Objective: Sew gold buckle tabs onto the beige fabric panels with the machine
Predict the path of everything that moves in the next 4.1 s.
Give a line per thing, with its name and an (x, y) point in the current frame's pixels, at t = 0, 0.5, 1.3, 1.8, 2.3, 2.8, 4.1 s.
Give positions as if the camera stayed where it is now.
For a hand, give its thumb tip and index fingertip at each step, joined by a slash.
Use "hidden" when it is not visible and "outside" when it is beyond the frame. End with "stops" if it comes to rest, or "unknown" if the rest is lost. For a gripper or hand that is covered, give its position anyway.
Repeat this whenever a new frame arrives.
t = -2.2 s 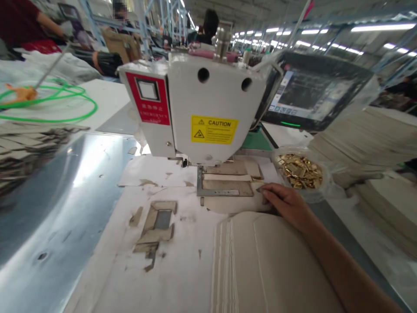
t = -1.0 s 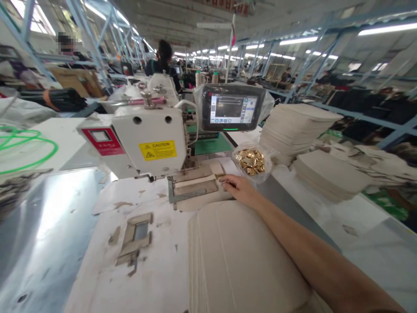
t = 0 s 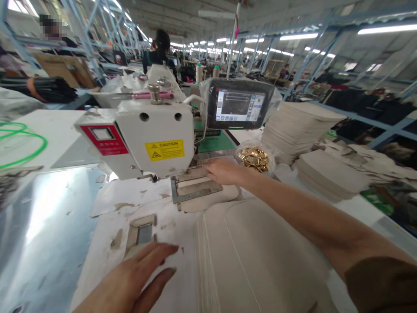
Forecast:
beige fabric panel: (206, 189) (205, 183) (205, 185) (206, 184) (205, 187) (206, 187) (166, 201)
beige strap with gold buckle: (197, 181) (202, 178) (201, 181) (198, 180) (201, 180) (202, 180) (159, 187)
left hand: (177, 256)/(184, 237) (194, 210)/(199, 207) (214, 195)/(216, 184) (220, 184)/(220, 181) (189, 211)/(181, 192) (191, 212)/(180, 192) (143, 222)/(132, 203)
right hand: (209, 174)/(208, 174) (227, 187)/(224, 188) (226, 185)/(216, 177) (228, 184)/(216, 178) (228, 184)/(217, 178) (229, 184)/(217, 179) (194, 188)/(183, 184)

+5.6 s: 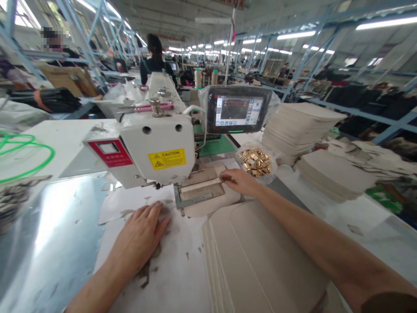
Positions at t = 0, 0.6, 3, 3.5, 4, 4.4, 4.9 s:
beige fabric panel: (207, 190) (209, 188) (259, 237) stops
beige strap with gold buckle: (203, 184) (205, 182) (260, 225) stops
thread snips: hidden hidden (149, 108) (150, 107) (121, 22) (229, 197) (229, 229)
left hand: (167, 217)/(163, 206) (166, 203)/(170, 203) unknown
right hand: (228, 182)/(220, 178) (227, 177)/(232, 180) (253, 131)/(249, 126) (152, 92)/(152, 99) outside/(129, 32) (236, 205)/(232, 203) (234, 235)/(236, 232)

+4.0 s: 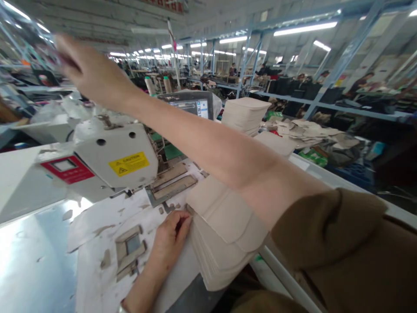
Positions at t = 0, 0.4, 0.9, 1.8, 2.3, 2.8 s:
beige fabric panel: (222, 206) (222, 206) (222, 206) (222, 206) (226, 179) (307, 207)
beige strap with gold buckle: (222, 196) (222, 196) (222, 196) (222, 196) (225, 185) hidden
thread snips: (49, 57) (195, 183) (203, 209) (115, 110) hidden hidden
left hand: (189, 219)/(190, 219) (186, 217)/(188, 217) (184, 216)/(185, 217) (186, 218)/(179, 234) (194, 216)/(188, 208) (199, 226)/(180, 209)
right hand: (35, 23)/(62, 68) (198, 185)/(196, 186) (204, 210)/(207, 208) (177, 124)/(183, 128) (229, 162)/(227, 160) (293, 171)/(293, 167)

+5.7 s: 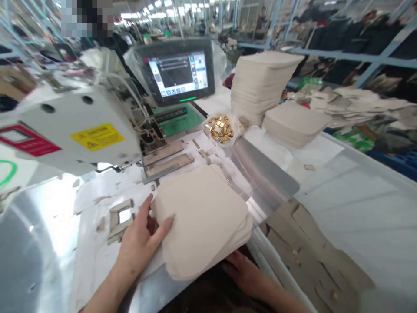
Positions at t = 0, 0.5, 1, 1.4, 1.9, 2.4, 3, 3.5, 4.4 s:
stack of beige fabric panels: (201, 219) (202, 216) (205, 218) (198, 208) (189, 223) (187, 242) (180, 216) stops
beige fabric panel: hidden hidden hidden hidden hidden (182, 242) (226, 165) (181, 157) (173, 162)
left hand: (170, 216)/(152, 196) (175, 217)/(166, 206) (178, 215)/(167, 205) (154, 235)/(153, 208) (160, 222)/(151, 207) (151, 221)/(143, 201) (178, 245)/(183, 213) (146, 205)/(160, 190) (146, 206)/(158, 190)
right hand: (227, 298)/(218, 297) (228, 192)/(226, 182) (214, 196)/(213, 188) (231, 212)/(224, 186) (201, 197)/(203, 186) (208, 207)/(210, 177) (238, 148)/(237, 149) (192, 140)/(192, 143) (185, 146)/(184, 149)

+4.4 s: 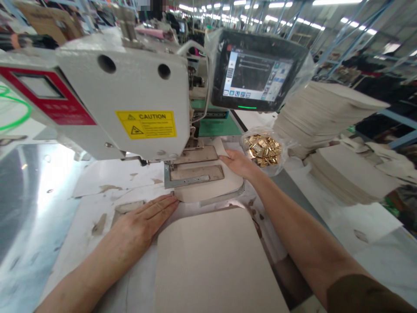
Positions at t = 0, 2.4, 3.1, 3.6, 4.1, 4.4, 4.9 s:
beige fabric strip: hidden hidden hidden hidden (181, 185) (207, 173) (212, 176)
gold buckle: hidden hidden hidden (254, 164) (238, 178) (236, 173) (225, 173)
right hand: (220, 157)/(216, 160) (240, 203)/(231, 191) unknown

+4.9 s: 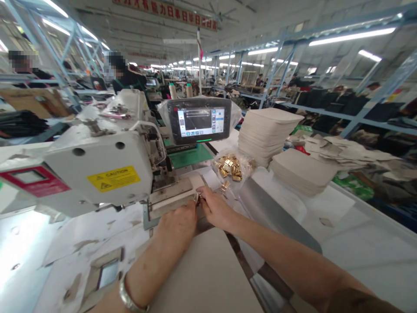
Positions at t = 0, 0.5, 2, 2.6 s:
beige fabric strip: (185, 204) (183, 198) (179, 197) (180, 196)
left hand: (186, 212)/(190, 213) (192, 202)/(192, 202) (182, 215)/(178, 197) (182, 215)/(178, 197)
right hand: (203, 201)/(196, 194) (201, 207)/(190, 201) (187, 196)/(198, 192) (189, 189)/(194, 184)

